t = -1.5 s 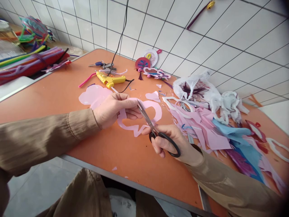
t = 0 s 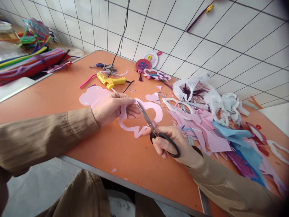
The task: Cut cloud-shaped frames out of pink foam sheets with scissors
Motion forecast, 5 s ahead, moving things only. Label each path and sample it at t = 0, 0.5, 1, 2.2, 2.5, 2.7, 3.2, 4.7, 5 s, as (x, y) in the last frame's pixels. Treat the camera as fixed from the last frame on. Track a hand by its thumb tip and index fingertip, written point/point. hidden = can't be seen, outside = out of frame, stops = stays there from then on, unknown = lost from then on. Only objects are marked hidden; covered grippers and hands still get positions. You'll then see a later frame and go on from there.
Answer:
black-handled scissors: (154, 130) (153, 131) (149, 143) (160, 110) (165, 109) (168, 108) (163, 112) (169, 126) (164, 126)
pink foam cloud frame: (141, 118) (139, 118) (135, 117) (139, 131) (140, 126) (142, 122) (141, 128) (137, 127) (136, 121)
left hand: (140, 100)/(136, 108) (142, 101)/(135, 108) (140, 99)/(132, 106) (151, 115)/(141, 121) (144, 91)/(139, 115) (144, 103)/(137, 114) (147, 112)/(140, 118) (143, 106)/(138, 113) (137, 100)/(135, 107)
right hand: (148, 140)/(142, 138) (148, 141)/(141, 139) (143, 163)/(138, 148) (147, 124)/(149, 112) (149, 120)/(153, 111) (151, 118)/(156, 110) (148, 123)/(152, 113) (183, 140)/(158, 135) (177, 137)/(155, 137)

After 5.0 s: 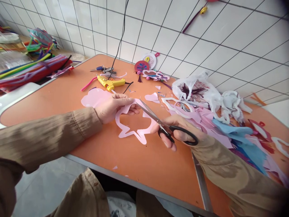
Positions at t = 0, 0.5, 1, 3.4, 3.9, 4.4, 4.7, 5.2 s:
black-handled scissors: (162, 124) (161, 122) (159, 121) (163, 102) (163, 101) (165, 103) (164, 104) (168, 102)
pink foam cloud frame: (135, 121) (133, 118) (134, 117) (142, 117) (142, 118) (144, 117) (141, 118) (142, 115)
left hand: (136, 100)/(134, 107) (133, 97)/(130, 103) (133, 97)/(129, 102) (126, 216)/(130, 198) (148, 106)/(139, 109) (149, 103)/(138, 108) (147, 99)/(137, 108) (130, 76)/(136, 103)
right hand: (173, 133)/(154, 135) (174, 126)/(151, 134) (172, 127)/(149, 133) (149, 108)/(155, 101) (150, 107)/(154, 100) (152, 107)/(156, 100) (151, 108)/(155, 101) (153, 106)/(158, 100)

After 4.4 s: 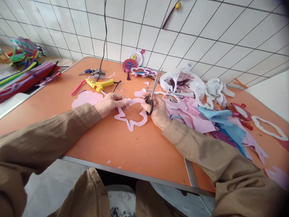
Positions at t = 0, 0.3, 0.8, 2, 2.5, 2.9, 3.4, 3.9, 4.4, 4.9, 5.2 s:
black-handled scissors: (151, 98) (150, 99) (153, 97) (159, 94) (159, 94) (159, 94) (157, 95) (155, 95) (151, 99) stops
pink foam cloud frame: (132, 113) (131, 115) (132, 111) (136, 107) (136, 108) (136, 108) (134, 108) (134, 102) (131, 107) (131, 110) (131, 110)
left hand: (133, 100)/(127, 106) (132, 96)/(126, 106) (115, 76)/(124, 101) (129, 93)/(127, 100) (130, 110)/(128, 107) (130, 109)/(129, 105) (130, 96)/(127, 103) (123, 89)/(125, 98) (128, 93)/(125, 101) (131, 101)/(125, 104) (130, 98)/(124, 104)
right hand: (139, 103)/(143, 96) (138, 104)/(142, 98) (140, 103)/(145, 96) (145, 98)/(151, 93) (145, 98)/(151, 93) (145, 98)/(151, 93) (144, 99)/(149, 94) (142, 100)/(147, 95) (140, 106)/(143, 98) stops

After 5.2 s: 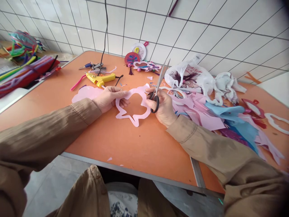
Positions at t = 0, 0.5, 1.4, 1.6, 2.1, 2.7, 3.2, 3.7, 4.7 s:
black-handled scissors: (156, 93) (156, 91) (150, 102) (148, 105) (147, 101) (150, 99) (149, 98) (147, 101) (153, 95)
pink foam cloud frame: (133, 105) (130, 101) (137, 122) (122, 106) (88, 102) (87, 105) (112, 118) (124, 119) (133, 118)
solid pink foam cloud: (87, 94) (87, 94) (87, 94) (87, 94) (87, 94) (86, 101) (114, 116) (126, 118) (133, 114)
left hand: (133, 92)/(126, 99) (129, 90)/(122, 95) (141, 108)/(133, 112) (124, 98)/(117, 100) (86, 94)/(85, 91) (86, 97)/(86, 95) (108, 109)/(113, 103) (119, 111)/(123, 99) (133, 107)/(121, 109)

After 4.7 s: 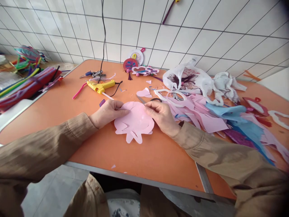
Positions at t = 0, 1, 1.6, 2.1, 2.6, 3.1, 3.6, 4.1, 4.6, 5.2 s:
pink foam cloud frame: (134, 123) (139, 120) (142, 118) (139, 119) (139, 119) (138, 119) (137, 119) (137, 119) (136, 116) (139, 112)
solid pink foam cloud: (134, 121) (139, 118) (141, 115) (138, 117) (138, 118) (138, 117) (138, 118) (137, 117) (136, 114) (138, 111)
left hand: (134, 113)/(122, 115) (137, 110)/(124, 118) (137, 117)/(128, 121) (135, 112)/(127, 118) (134, 111)/(127, 118) (134, 109)/(124, 117) (134, 109)/(122, 117) (135, 109)/(123, 117) (130, 99)/(125, 111) (133, 100)/(126, 111)
right hand: (140, 108)/(142, 112) (144, 104)/(147, 110) (144, 102)/(149, 109) (143, 104)/(149, 111) (143, 105)/(148, 112) (145, 105)/(148, 112) (145, 105)/(147, 112) (145, 106)/(147, 112) (146, 104)/(150, 111) (146, 103)/(150, 109)

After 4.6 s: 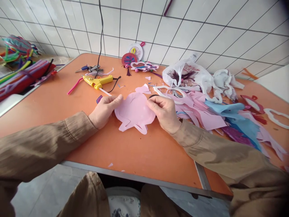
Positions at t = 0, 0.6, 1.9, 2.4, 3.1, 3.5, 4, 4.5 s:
pink foam cloud frame: (135, 113) (137, 108) (135, 114) (135, 114) (135, 115) (136, 113) (137, 110) (139, 106)
solid pink foam cloud: (135, 111) (137, 107) (135, 113) (135, 113) (135, 114) (136, 111) (137, 109) (139, 104)
left hand: (129, 95)/(123, 108) (132, 96)/(124, 108) (132, 104)/(123, 110) (135, 103)/(123, 111) (134, 102)/(121, 111) (114, 78)/(123, 104) (112, 74)/(124, 102) (136, 107)/(128, 112)
right hand: (145, 101)/(148, 108) (145, 99)/(148, 106) (143, 103)/(147, 110) (144, 103)/(146, 111) (144, 104)/(146, 110) (146, 101)/(147, 107) (147, 100)/(148, 106) (150, 97)/(152, 102)

